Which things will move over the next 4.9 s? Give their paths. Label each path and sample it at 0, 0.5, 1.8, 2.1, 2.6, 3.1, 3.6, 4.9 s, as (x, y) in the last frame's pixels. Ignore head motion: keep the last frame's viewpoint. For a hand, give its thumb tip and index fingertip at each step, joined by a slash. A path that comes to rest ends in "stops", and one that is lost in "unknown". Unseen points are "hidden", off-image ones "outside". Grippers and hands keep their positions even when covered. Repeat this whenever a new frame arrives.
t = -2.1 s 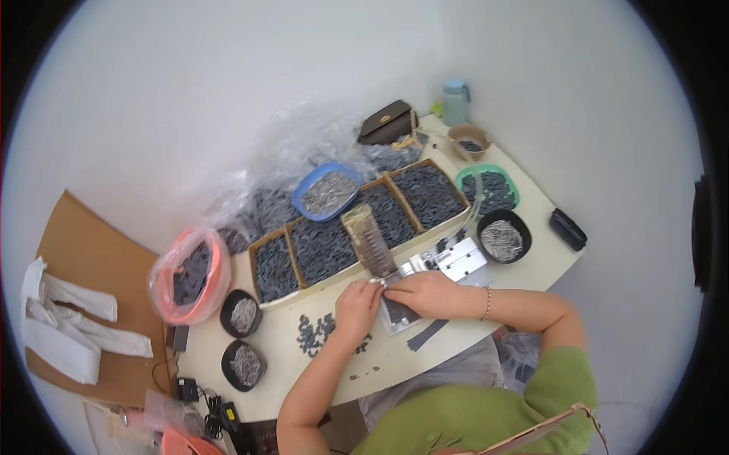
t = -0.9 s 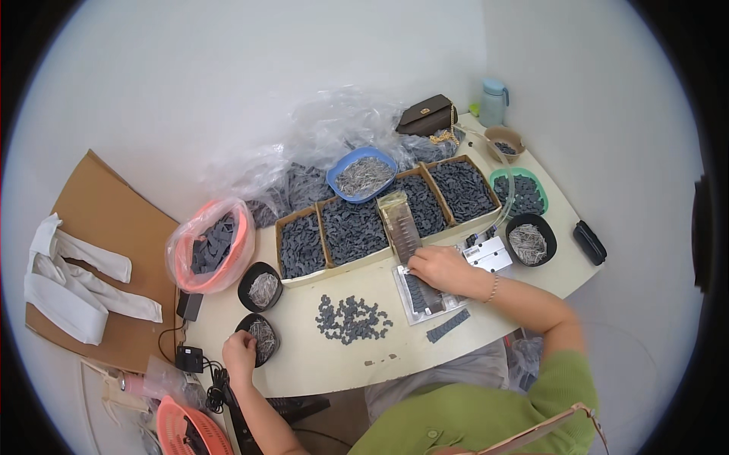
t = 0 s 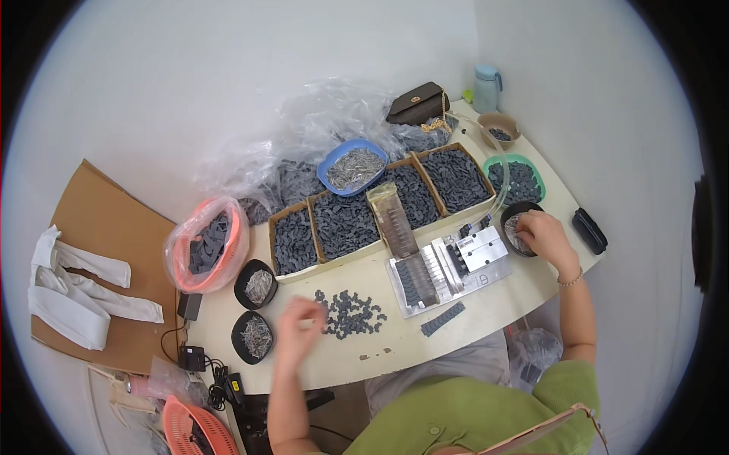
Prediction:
left hand: (315, 317)/(314, 313) (416, 304)/(420, 295) (256, 288)/(255, 284) (340, 284)/(341, 274) (416, 296)/(425, 287) (404, 305)/(418, 285) (420, 301)/(403, 267) (404, 303)/(412, 268)
right hand: (524, 236)/(523, 231) (494, 249)/(497, 244) (371, 177)/(367, 177) (368, 175)/(367, 173) (359, 172)/(359, 170) (395, 226)/(395, 223) (416, 270)/(411, 262) (426, 270)/(422, 263)

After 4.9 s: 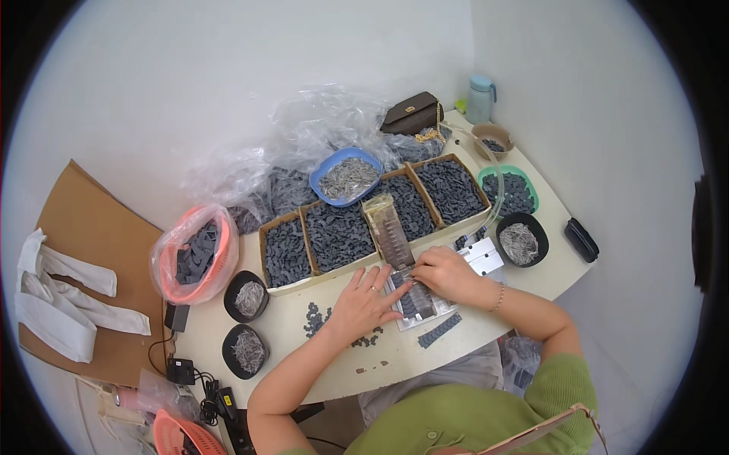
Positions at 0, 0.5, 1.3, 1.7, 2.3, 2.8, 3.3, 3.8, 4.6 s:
hinged jig lid with taped end: (388, 231) (388, 231) (388, 231) (388, 231) (388, 231) (388, 231) (393, 242) (411, 294) (388, 232)
left hand: (400, 314)/(408, 280) (410, 308)/(402, 273) (413, 328)/(415, 298) (407, 324)/(415, 297) (405, 324)/(401, 288) (418, 328)/(403, 289) (381, 344)/(383, 333) (380, 309)/(383, 299) (407, 321)/(405, 307)
right hand: (421, 281)/(418, 274) (429, 288)/(417, 272) (434, 302)/(420, 283) (433, 304)/(418, 283) (424, 298)/(420, 287) (380, 204)/(384, 201) (389, 233)/(393, 220) (429, 341)/(420, 335) (420, 226)/(406, 205)

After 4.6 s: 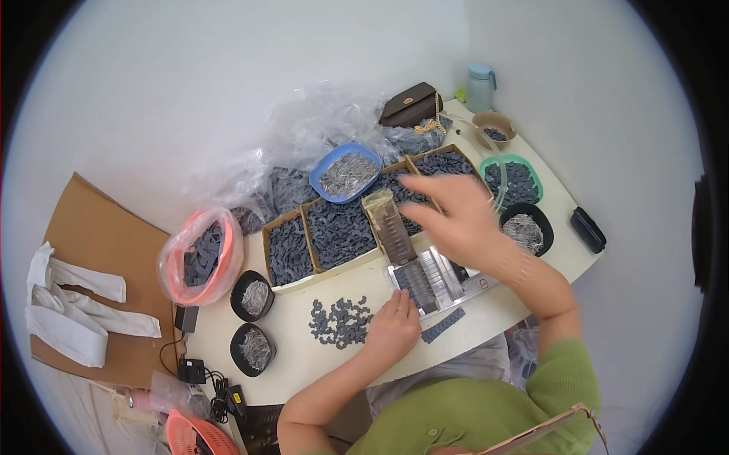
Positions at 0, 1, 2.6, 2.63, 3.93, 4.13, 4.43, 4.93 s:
left hand: (412, 315)/(410, 302) (267, 235)/(269, 234) (412, 313)/(409, 309) (412, 313)/(410, 310) (408, 311)/(412, 301) (416, 327)/(421, 306) (420, 324)/(422, 304) (337, 303)/(336, 295)
right hand: (420, 221)/(403, 201) (446, 187)/(442, 188) (428, 292)/(425, 287) (427, 293)/(424, 288) (413, 219)/(412, 212) (420, 273)/(414, 267) (418, 298)/(412, 292) (395, 305)/(391, 298)

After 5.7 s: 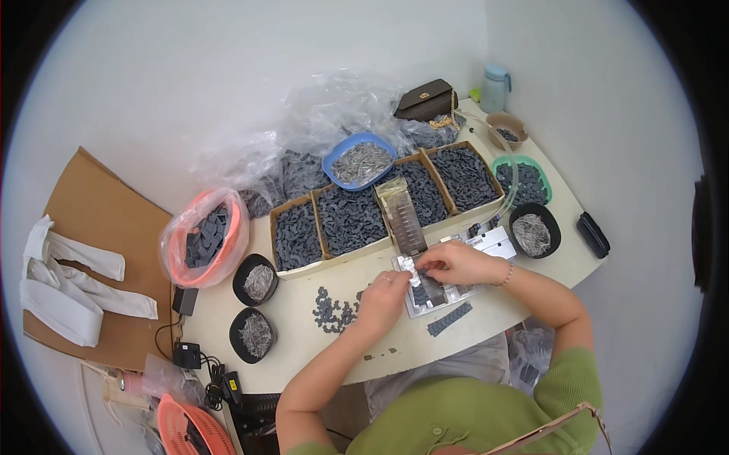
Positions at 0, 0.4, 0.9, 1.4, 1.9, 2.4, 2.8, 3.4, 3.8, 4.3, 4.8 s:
left hand: (406, 287)/(408, 279) (406, 311)/(417, 296) (360, 298)/(354, 292) (364, 276)/(364, 272) (406, 289)/(411, 277) (389, 299)/(395, 284) (366, 289)/(373, 279) (402, 282)/(408, 267) (399, 294)/(409, 273) (257, 325)/(253, 316) (253, 331)/(247, 331)
right hand: (430, 275)/(418, 268) (424, 281)/(419, 273) (380, 292)/(374, 289) (395, 286)/(383, 283) (424, 264)/(420, 261) (424, 281)/(413, 271) (481, 218)/(471, 210) (517, 194)/(515, 187) (469, 225)/(463, 216) (424, 274)/(415, 264) (421, 268)/(409, 257)

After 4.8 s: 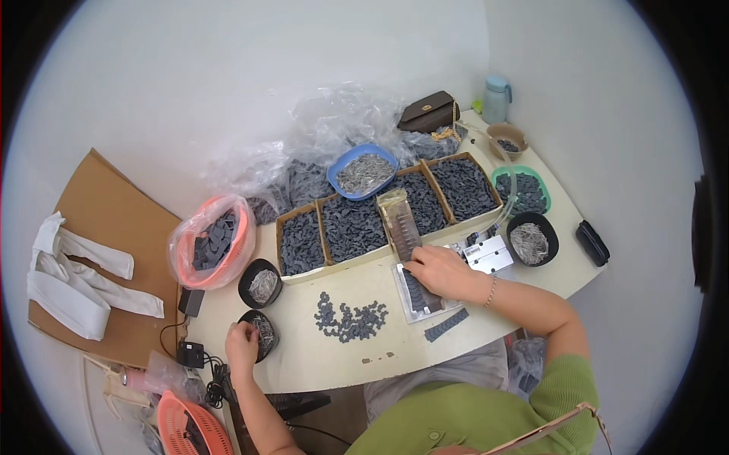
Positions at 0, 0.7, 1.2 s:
left hand: (257, 333)/(251, 333) (410, 312)/(409, 308) (422, 309)/(424, 301)
right hand: (421, 276)/(410, 265) (528, 246)/(528, 243) (499, 256)/(497, 248)

